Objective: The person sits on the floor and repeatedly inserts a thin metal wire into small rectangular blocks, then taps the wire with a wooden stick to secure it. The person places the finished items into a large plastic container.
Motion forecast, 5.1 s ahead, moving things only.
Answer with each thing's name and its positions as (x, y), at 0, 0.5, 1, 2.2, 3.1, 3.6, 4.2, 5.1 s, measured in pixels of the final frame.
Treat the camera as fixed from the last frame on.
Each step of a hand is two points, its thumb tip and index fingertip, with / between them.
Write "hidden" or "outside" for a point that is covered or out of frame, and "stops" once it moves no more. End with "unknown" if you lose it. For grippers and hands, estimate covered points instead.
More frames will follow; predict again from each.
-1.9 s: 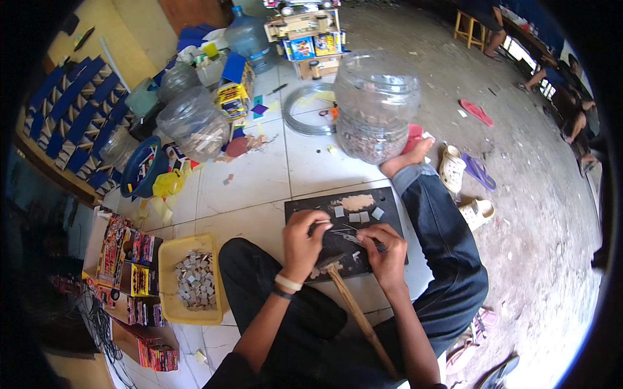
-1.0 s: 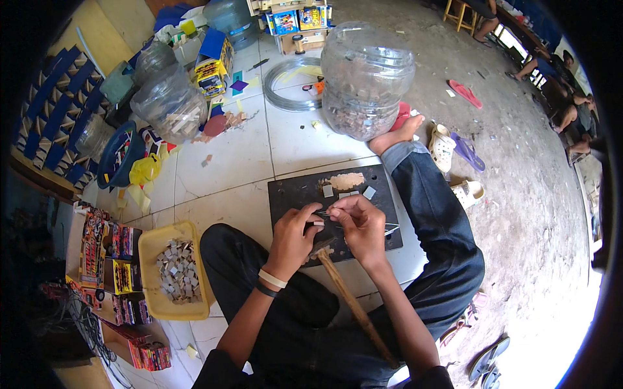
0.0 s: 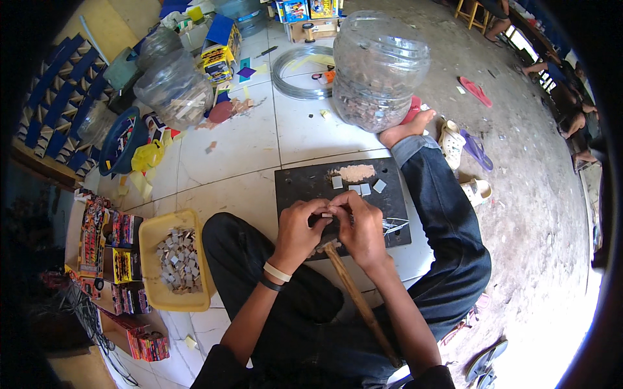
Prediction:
wooden-handled hammer: (356, 295) (356, 295) (356, 295) (356, 295) (356, 295) (356, 295) (356, 295) (351, 235)
small grey block: (326, 214) (328, 214) (328, 219) (308, 212) (315, 214) stops
left hand: (328, 218)/(329, 203) (327, 213)/(327, 204) (324, 215)/(322, 205) (308, 212)/(311, 201) (308, 205)/(309, 200) (308, 204)/(309, 199) (312, 208)/(316, 203) (313, 208)/(318, 202)
right hand: (336, 208)/(337, 204) (336, 213)/(333, 209) (331, 215)/(331, 210) (330, 228)/(333, 211) (321, 222)/(324, 211) (320, 221)/(326, 209) (344, 243)/(353, 233) (377, 274)/(364, 235)

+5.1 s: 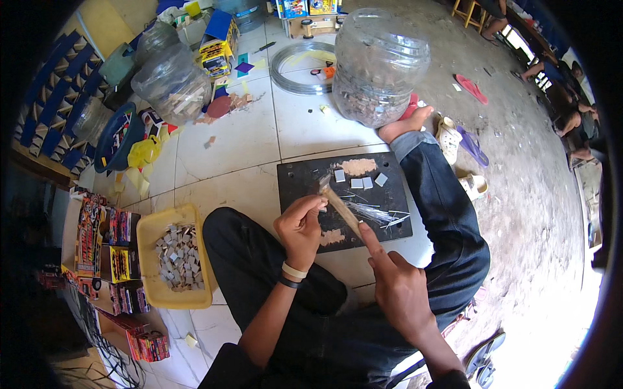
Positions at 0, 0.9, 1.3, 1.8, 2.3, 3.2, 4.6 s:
wooden-handled hammer: (356, 227) (363, 222) (360, 225) (365, 222) (360, 226) (376, 219) (353, 251)
left hand: (315, 201)/(321, 195) (318, 203)/(323, 198) (318, 203)/(324, 198) (318, 204)/(323, 199) (321, 204)/(312, 179) (325, 202)/(326, 193) (193, 259)/(185, 247)
right hand: (381, 266)/(368, 227) (380, 267)/(372, 226) (385, 263)/(373, 225) (387, 265)/(373, 228) (387, 263)/(370, 227) (400, 256)/(389, 224) (360, 261)/(362, 244)

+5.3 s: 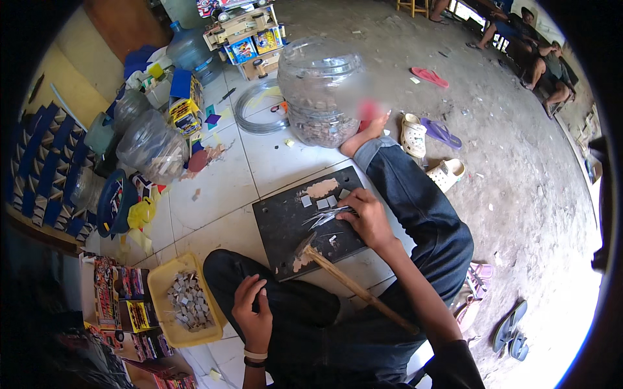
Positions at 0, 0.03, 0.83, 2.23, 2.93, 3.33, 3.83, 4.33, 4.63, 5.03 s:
small grey block: (306, 201) (306, 201) (306, 201) (317, 233) (310, 244) (273, 235) (277, 220) (288, 221) stops
left hand: (262, 292)/(263, 282) (261, 291)/(261, 282) (300, 208)/(298, 194) (318, 235)/(316, 228) (305, 246)/(304, 239) (264, 233)/(266, 226) (274, 217)/(272, 212) (281, 215)/(281, 210) (282, 215)/(283, 210) unknown
right hand: (340, 218)/(341, 205) (342, 217)/(344, 203) (344, 210)/(342, 199) (322, 225)/(323, 223) (311, 237)/(312, 234) (280, 234)/(280, 232) (294, 229)/(295, 219) (295, 225)/(294, 212) stops

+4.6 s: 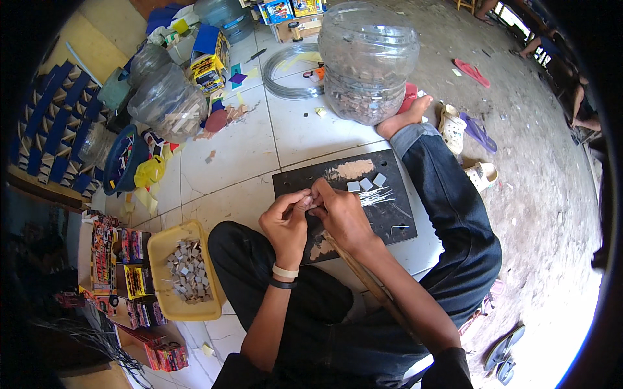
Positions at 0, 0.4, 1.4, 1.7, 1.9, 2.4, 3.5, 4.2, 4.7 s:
wooden-handled hammer: (368, 280) (368, 280) (363, 227) (351, 226) (350, 227) (348, 223) (380, 284) stops
bunch of short metal wires: (374, 196) (374, 196) (374, 196) (374, 196) (374, 196) (374, 196) (369, 202) (349, 205) (349, 205)
small grey block: (353, 186) (353, 186) (353, 186) (353, 186) (353, 186) (353, 186) (352, 186) (309, 216) (318, 212)
right hand: (317, 207)/(319, 194) (315, 207)/(320, 193) (381, 268)/(375, 225) (377, 268)/(359, 226) (382, 264)/(362, 227) (376, 269)/(364, 225) (373, 196)/(370, 178) (365, 197)/(361, 190) (367, 197)/(367, 190)

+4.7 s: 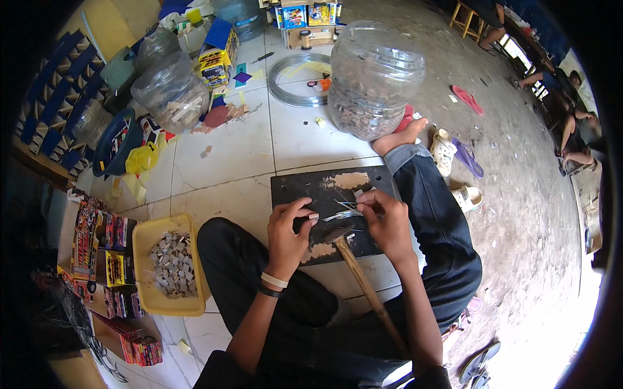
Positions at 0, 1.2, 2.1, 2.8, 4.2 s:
wooden-handled hammer: (368, 290) (368, 290) (368, 290) (368, 290) (359, 234)
small grey block: (313, 217) (314, 244) (310, 213) stops
left hand: (313, 220)/(309, 200) (315, 238)/(312, 233) (307, 207)/(306, 201) (306, 207)/(306, 202) (309, 210)/(313, 206)
right hand: (360, 207)/(360, 201) (320, 244)/(321, 241) (319, 220)/(318, 214) (320, 219)/(317, 213) (370, 271)/(359, 229)

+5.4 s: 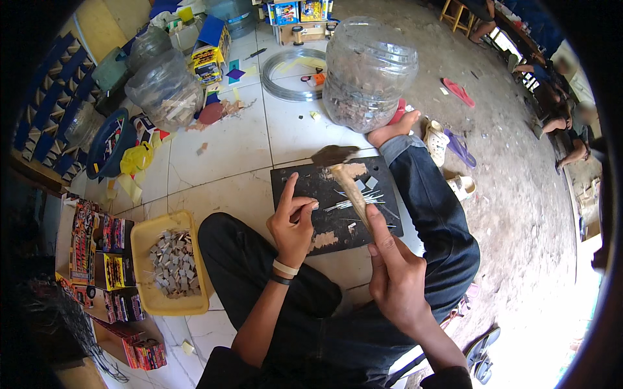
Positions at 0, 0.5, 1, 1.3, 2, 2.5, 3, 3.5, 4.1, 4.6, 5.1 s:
wooden-handled hammer: (363, 212) (357, 255) (355, 278) stops
bunch of short metal wires: (358, 200) (358, 200) (358, 200) (362, 199) (353, 201) (372, 193) stops
small grey block: (314, 205) (264, 218) hidden hidden hidden hidden hidden hidden hidden hidden hidden
small grey block: (359, 185) (359, 185) (359, 185) (354, 184) (314, 200) (322, 221) (327, 228) (307, 193) (315, 198) stops
left hand: (310, 202)/(297, 175) (253, 218)/(253, 208) (293, 198)/(297, 185) (347, 186)/(360, 176) (310, 205)/(310, 195) (320, 220)/(320, 213) (321, 223)/(318, 221) (302, 190)/(300, 187) (307, 191)/(307, 189) (309, 191)/(310, 189) (314, 193)/(316, 192)
right hand: (372, 250)/(367, 207) (366, 272)/(357, 239) (366, 215)/(367, 203) (351, 207)/(352, 203) (360, 205)/(359, 200) (338, 229)/(338, 225) (333, 236)/(335, 232) (322, 204)/(321, 191) (323, 205)/(321, 199) (323, 205)/(321, 199) (346, 254)/(353, 240)

